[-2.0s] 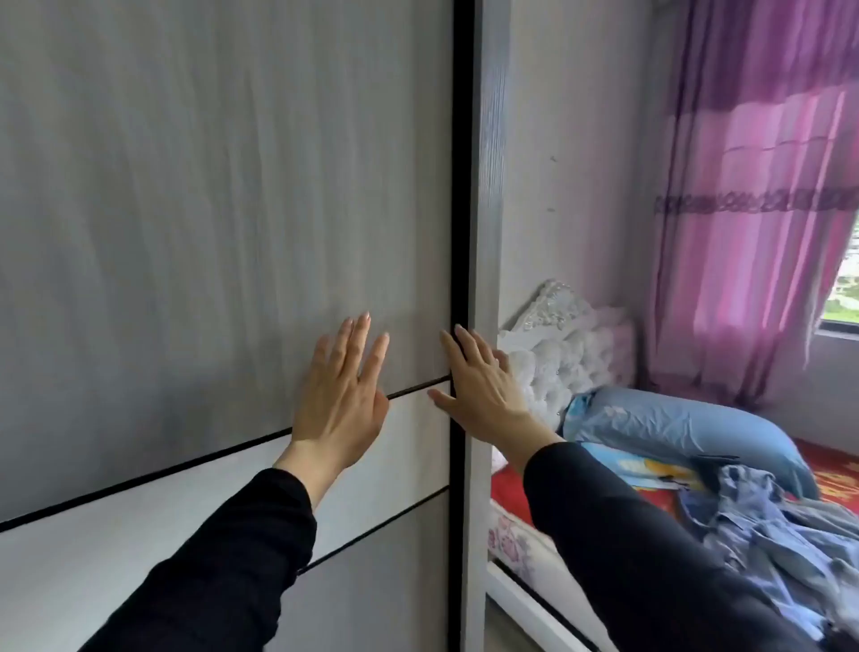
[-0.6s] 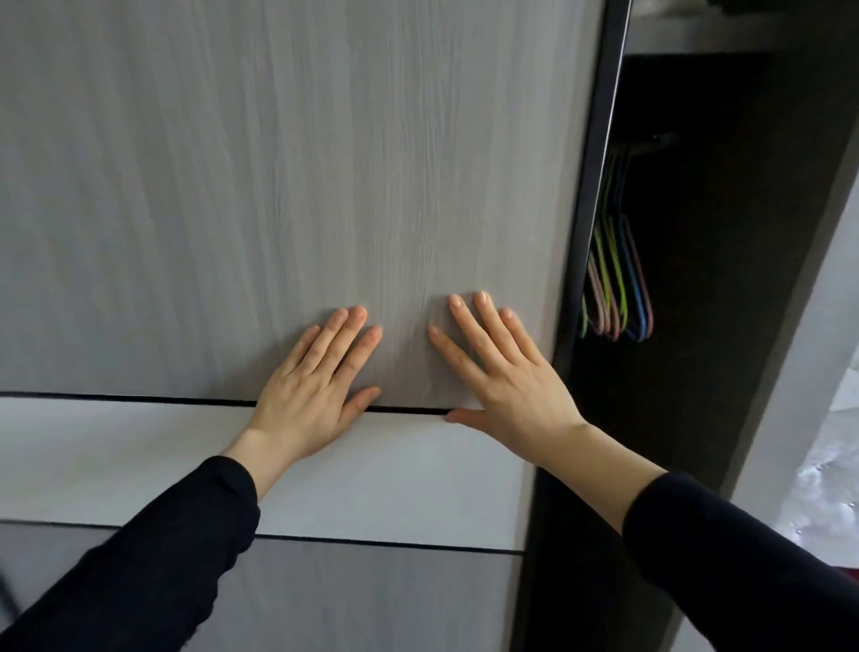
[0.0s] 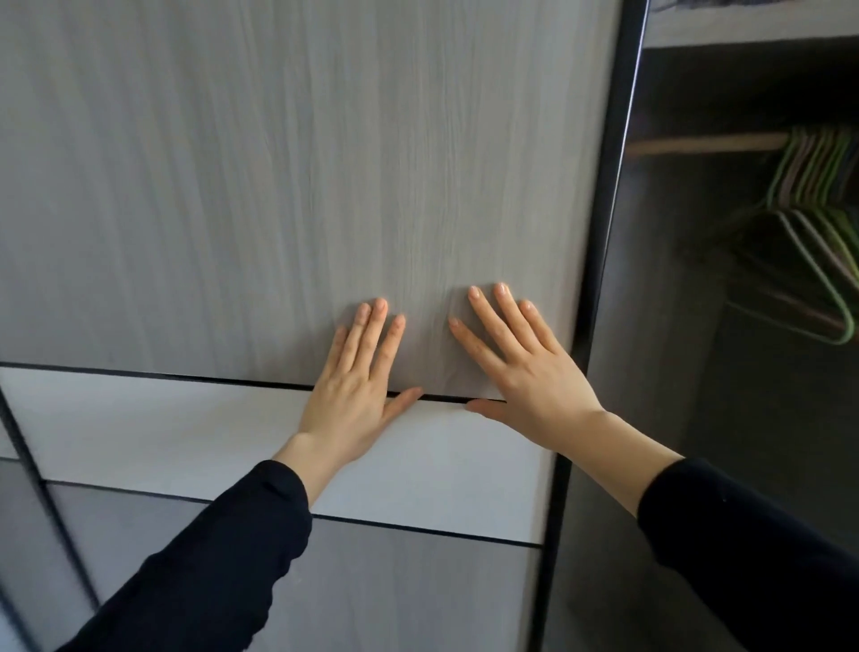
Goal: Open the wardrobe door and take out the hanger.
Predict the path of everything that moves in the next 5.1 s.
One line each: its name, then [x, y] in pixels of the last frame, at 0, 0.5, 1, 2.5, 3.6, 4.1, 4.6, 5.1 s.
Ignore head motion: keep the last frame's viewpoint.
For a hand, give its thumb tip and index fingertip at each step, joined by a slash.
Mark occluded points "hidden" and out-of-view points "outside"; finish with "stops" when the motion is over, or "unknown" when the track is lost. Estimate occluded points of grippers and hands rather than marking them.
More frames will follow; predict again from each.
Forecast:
grey sliding wardrobe door: [295, 329] [161, 303] [87, 301] hidden hidden hidden hidden hidden
light green wire hanger: [799, 276] [799, 276] hidden [780, 271] [721, 266] [727, 250] [729, 242] [780, 286]
left hand: [417, 384]/[389, 315] [289, 381]/[240, 320] [217, 396]/[164, 327] [678, 208]/[683, 167] [630, 205]/[647, 143] [631, 176]/[652, 129] [633, 177]/[652, 127] [672, 199]/[665, 153]
right hand: [478, 404]/[463, 316] [349, 378]/[311, 314] [267, 366]/[227, 312] [772, 246]/[777, 221] [745, 221]/[742, 232] [758, 205]/[751, 212] [760, 190]/[747, 200] [797, 236]/[804, 234]

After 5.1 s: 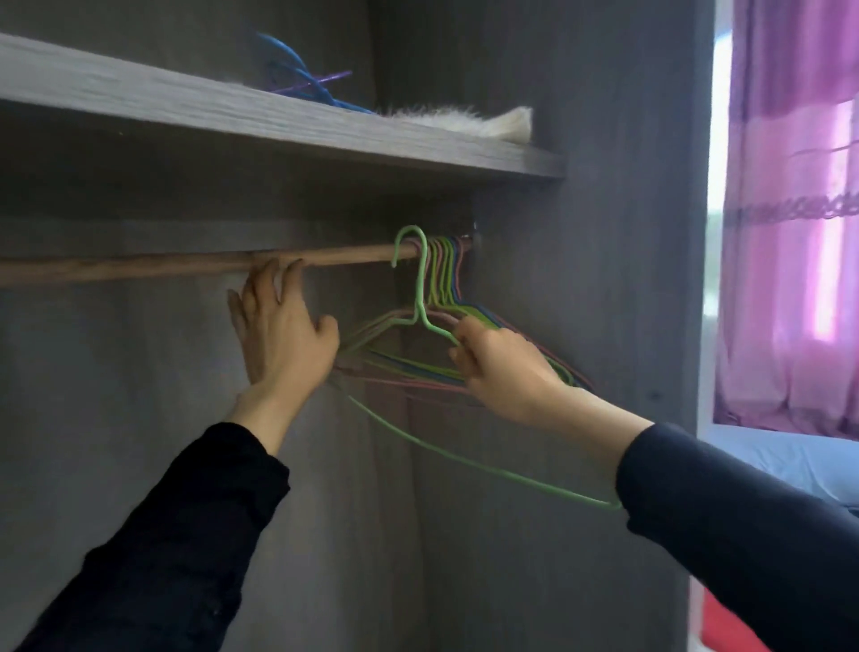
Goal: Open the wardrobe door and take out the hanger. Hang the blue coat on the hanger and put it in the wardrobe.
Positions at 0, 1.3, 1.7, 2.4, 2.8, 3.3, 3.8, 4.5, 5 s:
light green wire hanger: [450, 390] outside hidden outside outside outside outside outside outside
left hand: [320, 319]/[295, 265] outside outside outside outside outside outside outside outside
right hand: [450, 349]/[454, 345] outside unknown

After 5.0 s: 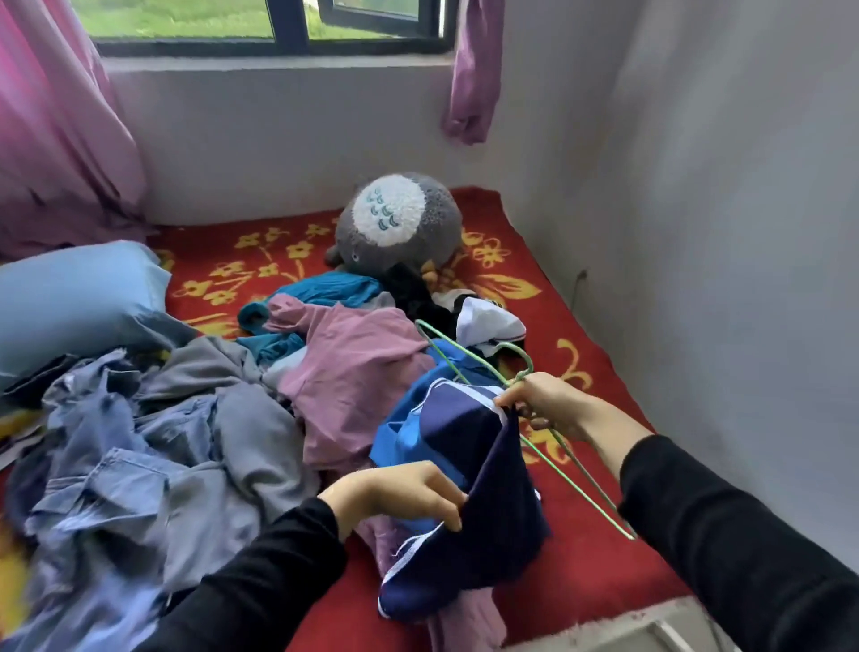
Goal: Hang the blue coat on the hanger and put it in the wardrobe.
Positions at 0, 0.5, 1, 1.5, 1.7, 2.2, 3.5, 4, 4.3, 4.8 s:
light green wire hanger: [517, 417] [572, 428] [567, 522] [599, 501] [609, 493] [683, 360] [497, 266] [502, 375] [438, 405] [417, 410]
blue jacket with striped navy sleeves: [456, 470] [486, 470] [493, 500] [502, 507] [509, 517] [552, 458] [386, 393] [377, 431] [387, 431] [358, 460]
left hand: [457, 526]/[462, 530] [488, 443]/[479, 451] [548, 548]/[565, 538] [487, 446]/[500, 426] [526, 454]/[561, 443] [495, 314]/[501, 311] [325, 258]/[315, 265] [330, 261]/[321, 282] [378, 287]/[365, 290] [334, 350]/[353, 339]
right hand: [499, 409]/[511, 412] [598, 441]/[609, 434] [530, 482]/[550, 523] [573, 504]/[568, 493] [598, 505]/[587, 498] [682, 363]/[672, 372] [478, 240]/[486, 270] [502, 319]/[504, 348] [423, 340]/[433, 376] [387, 352]/[399, 382]

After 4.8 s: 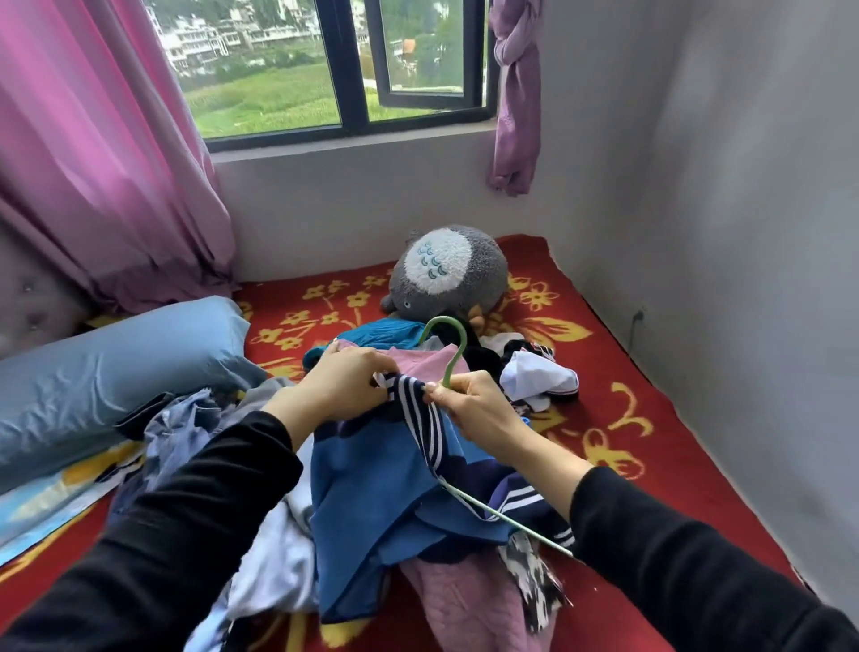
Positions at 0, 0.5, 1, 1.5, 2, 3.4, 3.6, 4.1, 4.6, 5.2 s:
light green wire hanger: [456, 444] [466, 476] [443, 473] [432, 395] [441, 360] outside outside hidden hidden hidden
blue jacket with striped navy sleeves: [403, 491] [406, 498] [404, 497] [425, 466] [438, 452] [243, 280] [172, 344] hidden hidden hidden
left hand: [383, 386]/[400, 378] [375, 390]/[387, 400] [350, 401]/[357, 408] [356, 366]/[377, 362] [361, 336]/[361, 339] outside outside unknown
right hand: [429, 388]/[439, 416] [425, 432]/[452, 432] [480, 425]/[466, 425] [578, 379]/[556, 378] [552, 352]/[581, 360] outside outside unknown

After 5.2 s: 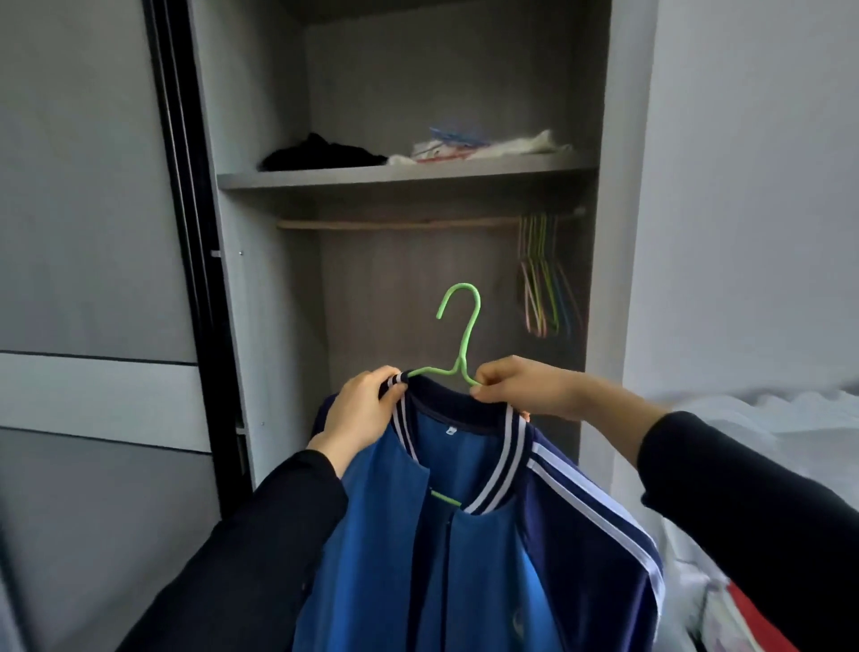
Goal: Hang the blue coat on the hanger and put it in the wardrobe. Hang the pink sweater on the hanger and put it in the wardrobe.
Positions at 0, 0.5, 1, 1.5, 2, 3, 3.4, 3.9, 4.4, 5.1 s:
light green wire hanger: [456, 390] [368, 305] [336, 249] [310, 255] [293, 257] hidden hidden hidden hidden hidden
blue jacket with striped navy sleeves: [470, 531] [384, 363] [305, 276] [291, 283] [283, 297] [324, 307] stops
left hand: [402, 380]/[406, 384] [347, 318]/[355, 312] [313, 244]/[313, 233] [287, 211]/[294, 214] [294, 222]/[299, 216] [436, 227]/[442, 216] [433, 231]/[439, 219] stops
right hand: [471, 393]/[488, 401] [372, 304]/[384, 310] [340, 256]/[346, 261] [308, 267]/[308, 272] [283, 259]/[287, 271] [477, 262]/[484, 251] [522, 265]/[524, 259] [504, 265]/[511, 262] [516, 293]/[518, 295] [511, 306]/[511, 308]

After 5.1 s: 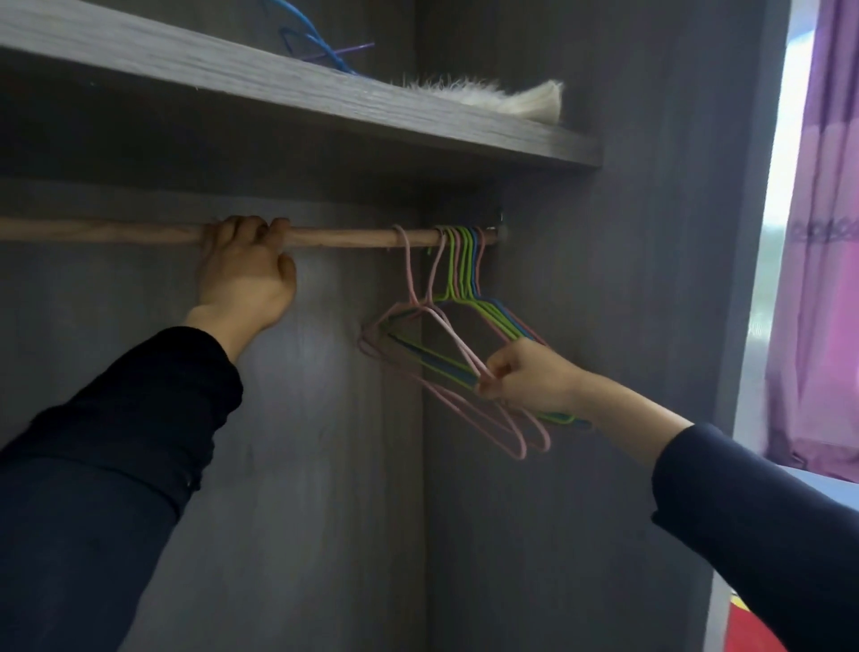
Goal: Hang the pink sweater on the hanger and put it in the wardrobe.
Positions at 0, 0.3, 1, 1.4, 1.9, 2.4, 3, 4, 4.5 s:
pink wire hanger: [443, 370] [436, 366] [440, 361] [430, 361] [399, 375] [429, 373] [434, 371] [397, 331] outside
pink wire hanger: [459, 366] [453, 366] [458, 361] [452, 358] [420, 374] [446, 371] [454, 368] [461, 356] [461, 356]
left hand: [281, 256]/[276, 220] [283, 257]/[276, 212] [300, 290]/[279, 211] [345, 298]/[324, 223] [441, 362]/[427, 388] [448, 376]/[455, 380] [458, 356]/[462, 372] [351, 329]/[360, 320] [452, 618]/[465, 597]
right hand: [480, 390]/[495, 397] [469, 400]/[486, 391] [518, 447]/[515, 407] [516, 434]/[534, 434] [467, 449]/[454, 463] [475, 433]/[492, 456] [483, 442]/[465, 456] [434, 352]/[430, 368] outside

